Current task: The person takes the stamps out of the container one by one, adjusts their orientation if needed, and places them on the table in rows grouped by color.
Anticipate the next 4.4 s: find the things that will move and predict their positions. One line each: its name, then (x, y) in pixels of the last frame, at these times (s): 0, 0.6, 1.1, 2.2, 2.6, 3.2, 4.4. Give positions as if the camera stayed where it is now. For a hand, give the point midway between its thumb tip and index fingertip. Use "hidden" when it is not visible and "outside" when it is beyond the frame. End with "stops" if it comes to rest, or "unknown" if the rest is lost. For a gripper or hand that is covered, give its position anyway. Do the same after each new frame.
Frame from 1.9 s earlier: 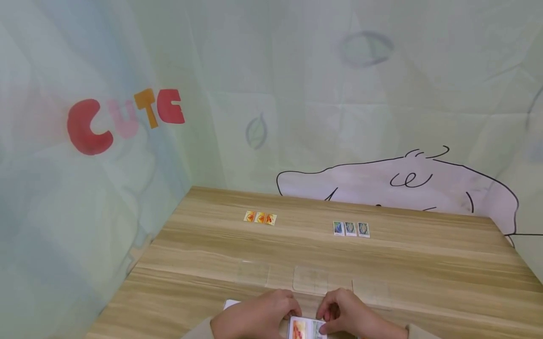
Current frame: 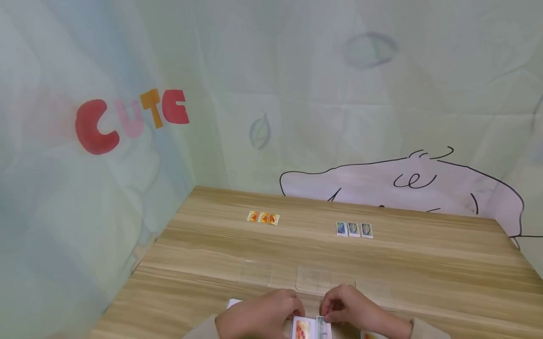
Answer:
green and white stamp: (323, 328) (324, 327) (327, 326) (335, 308) (339, 301) (346, 292) (360, 279)
right hand: (312, 314) (313, 313) (317, 311) (326, 293) (331, 287) (339, 279) (354, 267)

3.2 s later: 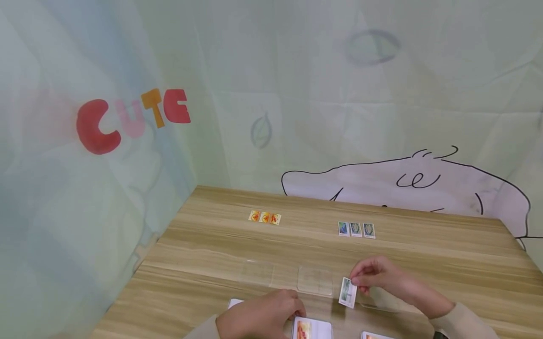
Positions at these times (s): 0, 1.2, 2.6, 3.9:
green and white stamp: (348, 293) (362, 280) (383, 269) (392, 256)
right hand: (341, 279) (356, 267) (375, 259) (384, 248)

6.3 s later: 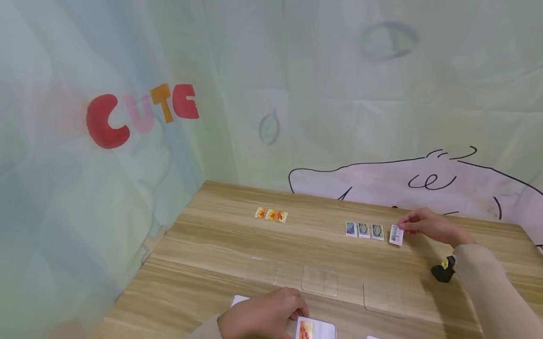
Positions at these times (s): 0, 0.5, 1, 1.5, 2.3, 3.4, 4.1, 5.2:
right hand: (386, 227) (383, 227) (381, 226) (379, 227) (380, 227) (384, 225) (385, 232) (375, 245)

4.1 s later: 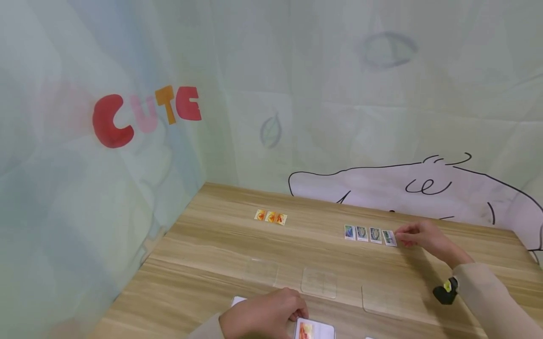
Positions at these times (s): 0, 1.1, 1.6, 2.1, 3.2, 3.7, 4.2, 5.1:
right hand: (383, 235) (374, 247) (369, 252) (365, 256) (351, 267) (341, 273) (332, 278) (317, 290)

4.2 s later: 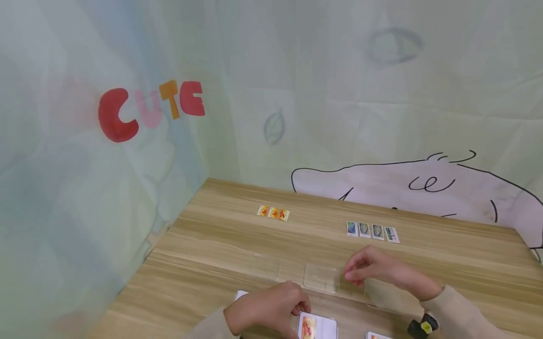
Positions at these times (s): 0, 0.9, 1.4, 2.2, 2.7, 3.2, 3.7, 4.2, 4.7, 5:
right hand: (335, 274) (320, 285) (314, 294) (308, 304) (305, 308) (302, 315) stops

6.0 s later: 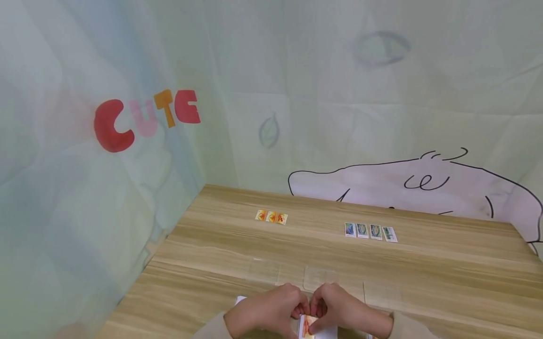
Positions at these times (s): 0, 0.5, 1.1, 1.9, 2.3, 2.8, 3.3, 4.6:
yellow and red stamp: (309, 329) (309, 328) (310, 327) (312, 326) (315, 323) (317, 322) (319, 318) (321, 294)
right hand: (300, 319) (301, 318) (301, 316) (303, 311) (306, 310) (308, 309) (310, 303) (314, 282)

